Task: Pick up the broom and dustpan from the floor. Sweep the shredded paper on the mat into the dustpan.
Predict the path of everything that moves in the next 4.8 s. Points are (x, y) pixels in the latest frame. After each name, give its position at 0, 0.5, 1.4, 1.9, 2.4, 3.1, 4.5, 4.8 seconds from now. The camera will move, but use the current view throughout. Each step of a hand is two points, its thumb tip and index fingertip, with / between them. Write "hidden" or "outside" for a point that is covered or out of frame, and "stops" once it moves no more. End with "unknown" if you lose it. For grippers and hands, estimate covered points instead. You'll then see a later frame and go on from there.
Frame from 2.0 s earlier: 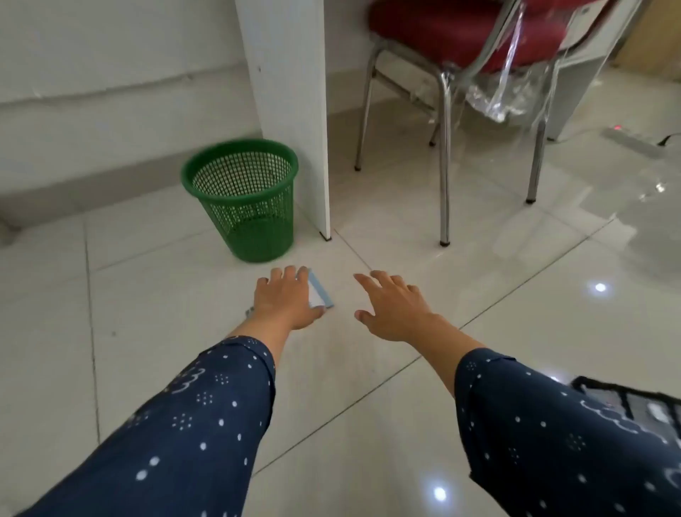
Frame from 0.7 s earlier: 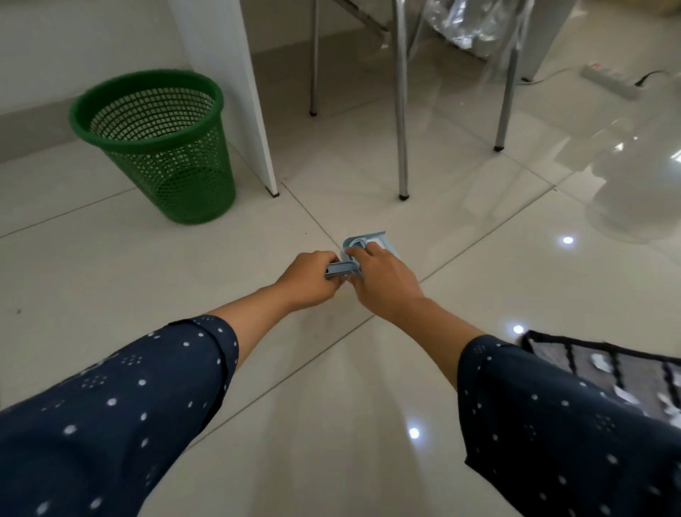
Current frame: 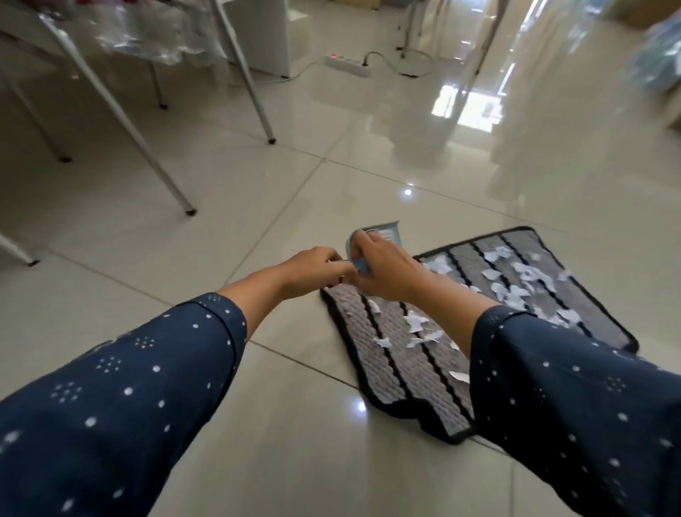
light blue dustpan: (378, 239) (390, 275) (347, 297) (356, 297) (401, 304) (410, 296) (411, 290) (385, 282)
small light blue hand broom: (364, 245) (436, 259) (423, 297) (434, 297) (473, 292) (464, 290) (453, 268) (428, 255)
shredded white paper: (500, 290) (500, 290) (500, 290) (500, 290) (500, 290) (485, 308) (430, 291) (399, 281)
left hand: (361, 269)/(346, 278) (363, 270)/(347, 283) (329, 286)/(306, 300) (340, 286)/(320, 300) (383, 291)/(365, 306) (394, 284)/(383, 295) (391, 280)/(381, 294) (366, 272)/(351, 288)
right hand: (345, 281)/(357, 262) (447, 254)/(448, 246) (453, 272)/(449, 276) (471, 281)/(467, 284) (507, 269)/(502, 271) (489, 278)/(477, 277) (471, 248)/(465, 248) (443, 249)/(433, 251)

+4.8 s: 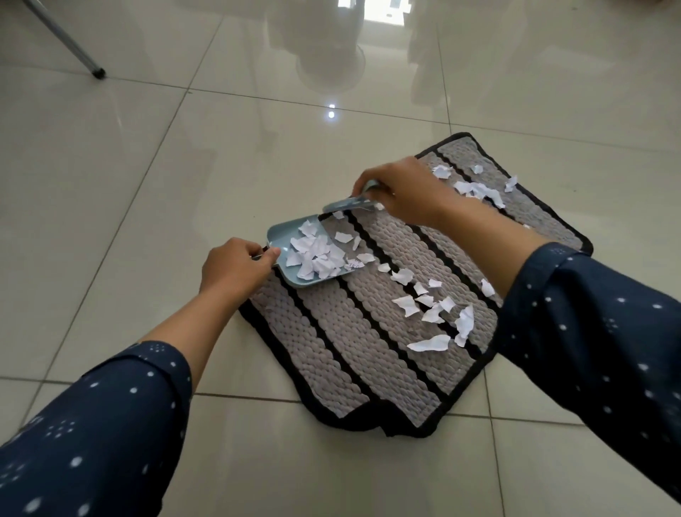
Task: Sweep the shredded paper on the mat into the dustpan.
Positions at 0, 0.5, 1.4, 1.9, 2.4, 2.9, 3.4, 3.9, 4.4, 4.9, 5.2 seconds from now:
light blue dustpan: (305, 252) (331, 254) (378, 307) (375, 326) (369, 332) (365, 319) (317, 304) (335, 317) (448, 302) (464, 278) (466, 277)
small light blue hand broom: (353, 203) (404, 202) (426, 282) (496, 310) (408, 322) (418, 275) (396, 280) (371, 292) (491, 277) (572, 218) (516, 259)
shredded white paper: (317, 256) (344, 258) (386, 313) (380, 330) (369, 332) (369, 317) (323, 305) (338, 318) (450, 302) (468, 277) (470, 275)
left hand: (276, 245)/(262, 273) (305, 249)/(293, 259) (349, 296)/(332, 320) (341, 311)/(312, 329) (340, 319)/(320, 343) (337, 311)/(320, 335) (281, 298)/(259, 323) (306, 308)/(286, 332) (419, 291)/(399, 317) (436, 267)/(422, 289) (439, 267)/(424, 287)
right hand: (371, 190)/(358, 196) (421, 199)/(416, 203) (438, 275)/(433, 280) (517, 287)/(508, 292) (429, 293)/(423, 298) (425, 260)/(420, 264) (428, 244)/(420, 249) (380, 262)/(376, 269) (521, 249)/(512, 251) (588, 208)/(573, 209) (531, 239)/(520, 245)

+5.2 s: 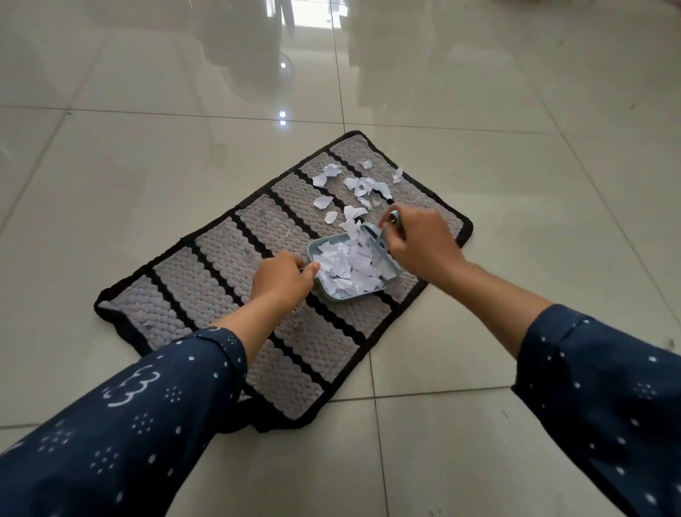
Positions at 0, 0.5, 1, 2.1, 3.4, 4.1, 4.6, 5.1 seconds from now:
light blue dustpan: (344, 268) (317, 248) (299, 229) (320, 230) (317, 243) (293, 261) (305, 263) (308, 266)
small light blue hand broom: (379, 245) (350, 217) (325, 160) (371, 189) (340, 217) (319, 230) (366, 220) (360, 229)
shredded white paper: (349, 264) (322, 243) (303, 226) (329, 227) (320, 240) (298, 255) (313, 258) (312, 262)
left hand: (317, 261)/(305, 282) (288, 246)/(283, 269) (273, 226)/(267, 245) (293, 224)/(283, 247) (290, 237)/(281, 262) (264, 258)/(259, 281) (276, 262)/(272, 282) (278, 265)/(273, 285)
right hand: (387, 225)/(381, 231) (368, 188)/(360, 191) (354, 154)/(338, 155) (398, 170)/(381, 172) (346, 187)/(343, 196) (322, 197)/(323, 207) (368, 194)/(371, 202) (368, 194)/(371, 209)

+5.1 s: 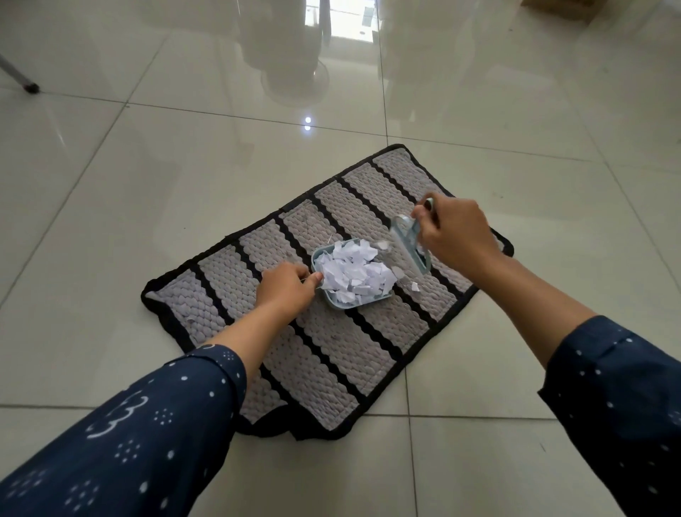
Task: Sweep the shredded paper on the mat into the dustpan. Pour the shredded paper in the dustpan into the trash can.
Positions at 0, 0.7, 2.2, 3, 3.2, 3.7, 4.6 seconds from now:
light blue dustpan: (350, 275) (349, 274) (176, 224) outside outside hidden hidden
small light blue hand broom: (410, 243) (394, 247) (213, 183) outside outside hidden hidden
shredded white paper: (354, 272) (354, 269) (210, 217) outside outside outside outside
left hand: (321, 271)/(313, 291) (317, 270)/(313, 288) (83, 220)/(113, 263) outside unknown
right hand: (422, 210)/(423, 224) (406, 215)/(405, 224) (213, 118)/(212, 136) outside unknown

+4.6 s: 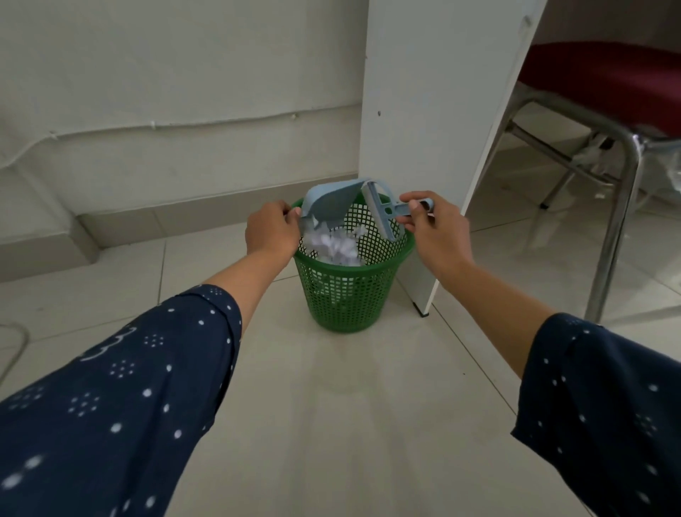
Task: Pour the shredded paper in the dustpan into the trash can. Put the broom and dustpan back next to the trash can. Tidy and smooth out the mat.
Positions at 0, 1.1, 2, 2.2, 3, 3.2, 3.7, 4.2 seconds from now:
light blue dustpan: (332, 200) (420, 238) (395, 360) (397, 355) (415, 364) stops
small light blue hand broom: (383, 210) (407, 235) (391, 357) (393, 351) (403, 360) stops
shredded white paper: (332, 244) (349, 297) stops
left hand: (293, 205)/(292, 217) (381, 255)/(392, 273) (369, 369)/(372, 379) (366, 354)/(364, 358) outside/(576, 425) outside outside outside
right hand: (415, 202)/(401, 201) (384, 273)/(379, 260) (422, 390)/(423, 368) (413, 396)/(417, 371) outside/(665, 478) outside outside outside

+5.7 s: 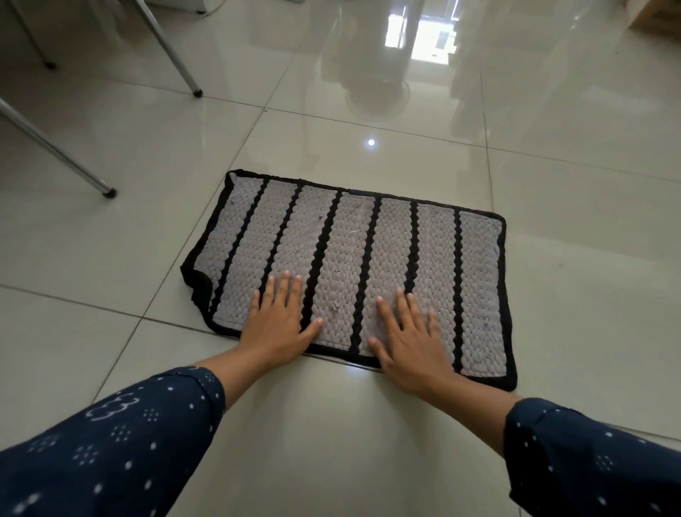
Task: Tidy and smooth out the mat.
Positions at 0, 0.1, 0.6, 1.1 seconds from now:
gray mat with black stripes: (351, 275) (351, 272) (343, 267) (342, 262)
left hand: (322, 316)/(297, 272) (306, 317)/(282, 274) (240, 323)/(195, 288) (237, 315)/(181, 284)
right hand: (370, 335)/(381, 293) (336, 330)/(341, 290) (267, 318)/(271, 280) (264, 313)/(269, 275)

